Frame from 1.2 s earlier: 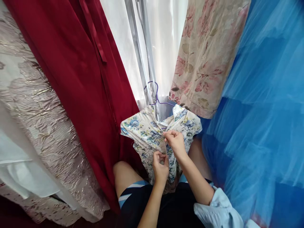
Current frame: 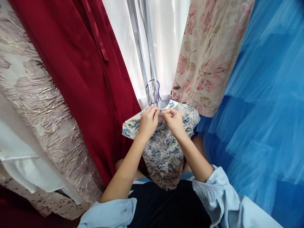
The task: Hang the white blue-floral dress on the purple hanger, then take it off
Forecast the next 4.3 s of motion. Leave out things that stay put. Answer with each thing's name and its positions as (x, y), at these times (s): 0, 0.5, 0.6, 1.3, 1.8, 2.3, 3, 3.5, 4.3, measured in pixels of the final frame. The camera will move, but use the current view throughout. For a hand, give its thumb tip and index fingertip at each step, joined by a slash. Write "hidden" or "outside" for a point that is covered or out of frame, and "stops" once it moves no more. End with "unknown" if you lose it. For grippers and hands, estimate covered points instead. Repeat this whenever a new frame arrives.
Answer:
white blue-floral dress: (162, 143) (162, 141) (162, 139) (176, 132) (173, 145) (171, 168) (159, 153) (154, 147) (158, 153)
left hand: (159, 111)/(162, 111) (130, 102)/(132, 102) (123, 107)/(124, 107) (147, 134)/(148, 134) (156, 135)/(157, 134) (167, 146)/(170, 148) (124, 143)/(126, 147) (123, 115)/(129, 115) (143, 119)/(147, 121)
right hand: (162, 112)/(163, 116) (168, 134)/(170, 137) (170, 140)/(172, 142) (168, 152)/(166, 142) (177, 140)/(177, 136) (169, 152)/(169, 153) (178, 120)/(177, 118) (173, 122)/(170, 125) (172, 129)/(170, 132)

